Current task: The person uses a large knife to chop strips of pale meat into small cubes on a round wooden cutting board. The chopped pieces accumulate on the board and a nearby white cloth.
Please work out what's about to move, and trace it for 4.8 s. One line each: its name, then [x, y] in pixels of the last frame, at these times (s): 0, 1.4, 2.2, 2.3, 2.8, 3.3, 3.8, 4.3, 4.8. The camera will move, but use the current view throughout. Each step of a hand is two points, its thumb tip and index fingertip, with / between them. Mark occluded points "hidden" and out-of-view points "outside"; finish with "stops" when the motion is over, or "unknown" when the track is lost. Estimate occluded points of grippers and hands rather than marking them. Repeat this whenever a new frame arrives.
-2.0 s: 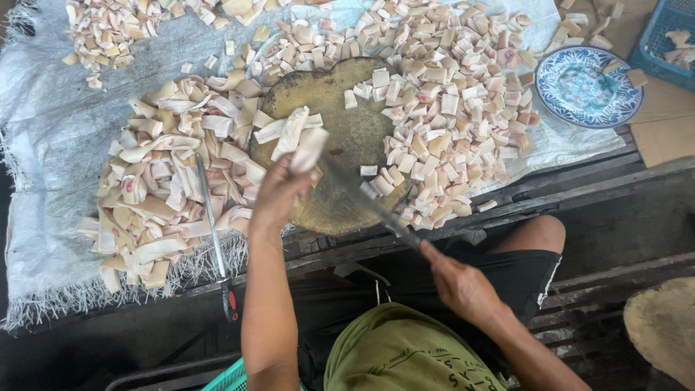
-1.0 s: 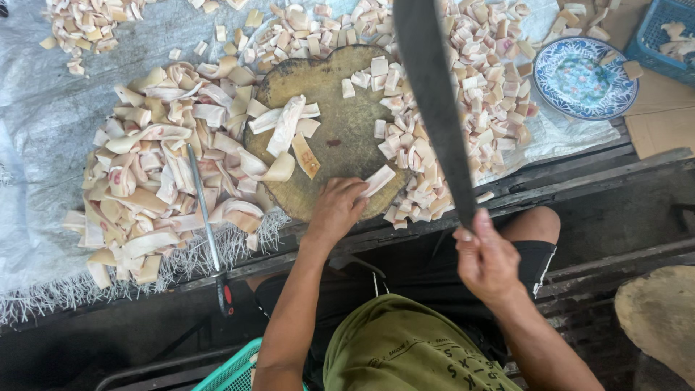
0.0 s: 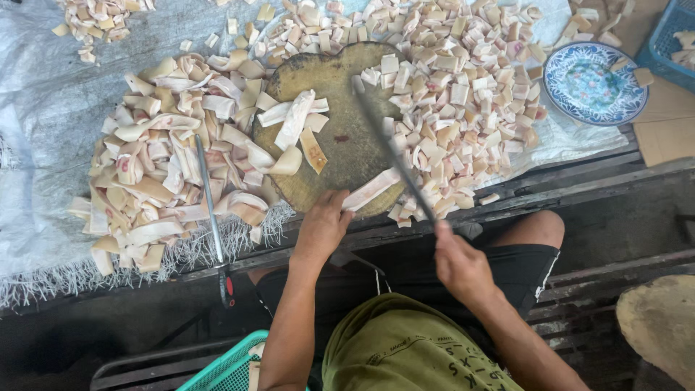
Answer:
large long-bladed knife: [395, 155] [363, 191] [396, 173] [397, 169] [429, 117] [405, 134] [395, 152] [372, 203] [408, 159]
short tan-skinned meat strip: [313, 151] [313, 151] [325, 157] [352, 170] [364, 192] [365, 192] [369, 191] hidden hidden
long curled meat strip: [267, 162] [267, 162] [267, 162] [267, 162] [267, 162] [267, 162] [267, 162] [267, 159] [329, 178]
left hand: [350, 213]/[346, 193] [325, 186]/[312, 171] [323, 165]/[319, 146] [339, 181]/[342, 165] [351, 199]/[349, 189] [358, 195]/[354, 188] [357, 199]/[351, 181] [282, 177]/[276, 166] [343, 194]/[350, 170]
right hand: [436, 242]/[436, 215] [424, 269]/[415, 236] [443, 243]/[441, 213] [442, 239]/[439, 209] [454, 240]/[463, 216] [443, 246]/[446, 218] [434, 251]/[435, 224] [434, 273]/[427, 239] [450, 229]/[447, 199]

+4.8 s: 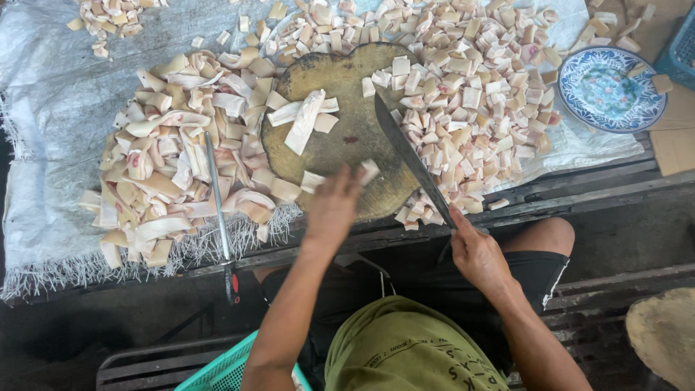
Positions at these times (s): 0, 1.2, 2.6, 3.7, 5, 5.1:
large long-bladed knife: [415, 163] [412, 153] [398, 160] [395, 184] [398, 156] [422, 135]
long curled meat strip: [335, 180] [359, 200] [361, 200] [358, 203] [363, 200] [365, 199]
left hand: [348, 196]/[356, 172] [345, 213]/[334, 198] [361, 206]/[351, 196] [357, 208]/[352, 190] [350, 224]/[350, 212] [351, 224]/[352, 212]
right hand: [455, 235]/[454, 205] [452, 249]/[454, 219] [442, 252]/[442, 224] [435, 265]/[436, 233] [449, 257]/[451, 229] [454, 259]/[461, 245]

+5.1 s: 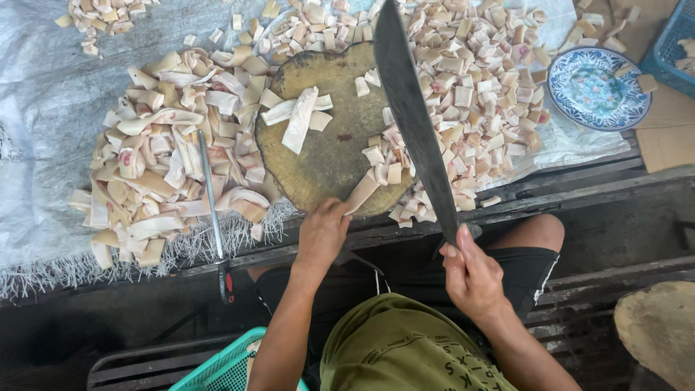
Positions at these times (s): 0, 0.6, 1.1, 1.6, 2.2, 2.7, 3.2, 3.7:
large long-bladed knife: [418, 128] [383, 187] [397, 157] [374, 185] [387, 171] [382, 180] [420, 114] [497, 105]
white fatty meat strip: [300, 119] [300, 119] [300, 119] [300, 119] [300, 119] [300, 119] [303, 115] [325, 127]
left hand: [348, 218]/[349, 206] [355, 213]/[352, 203] [359, 188]/[353, 178] [334, 205]/[341, 198] [334, 208]/[339, 201] [320, 198]/[318, 190] [310, 142]/[286, 119] [317, 141]/[316, 129]
right hand: [450, 251]/[457, 235] [429, 260]/[424, 235] [438, 236]/[437, 205] [426, 259]/[420, 225] [436, 261]/[436, 230] [439, 269]/[436, 237] [468, 177]/[462, 151] [503, 172]/[511, 137]

